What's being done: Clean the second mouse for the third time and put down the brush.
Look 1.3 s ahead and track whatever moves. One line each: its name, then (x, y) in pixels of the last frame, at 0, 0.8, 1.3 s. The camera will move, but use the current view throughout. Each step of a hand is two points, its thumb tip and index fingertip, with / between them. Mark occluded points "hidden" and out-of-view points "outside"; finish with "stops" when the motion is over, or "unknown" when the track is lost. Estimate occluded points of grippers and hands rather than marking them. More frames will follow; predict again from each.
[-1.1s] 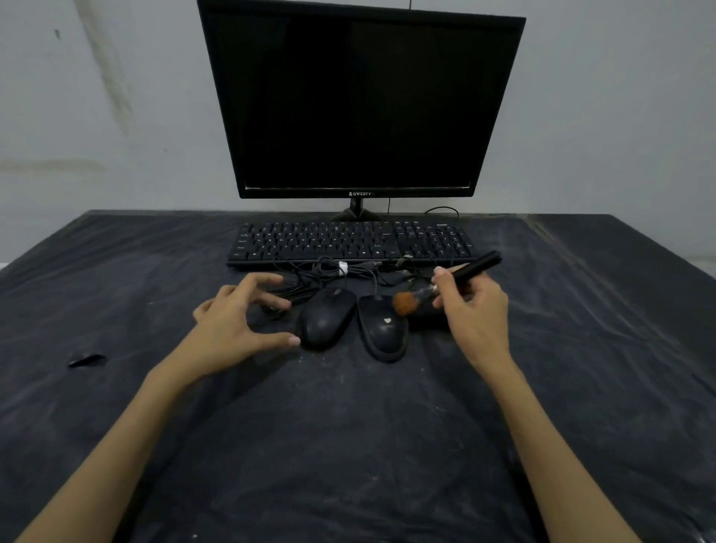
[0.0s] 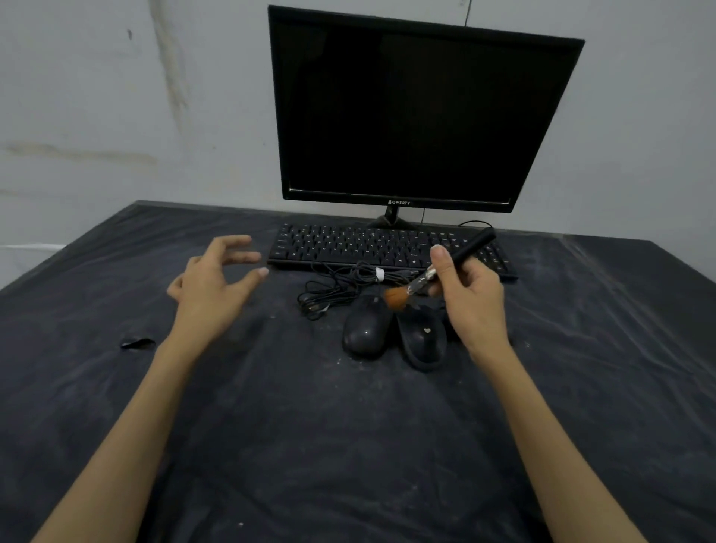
black-handled brush with orange bristles: (440, 269) (292, 342) (285, 362)
left hand: (263, 262)/(248, 232) (269, 265)/(262, 243) (331, 292)/(340, 272)
right hand: (439, 244)/(432, 274) (269, 309)/(305, 303) (335, 299)/(356, 318)

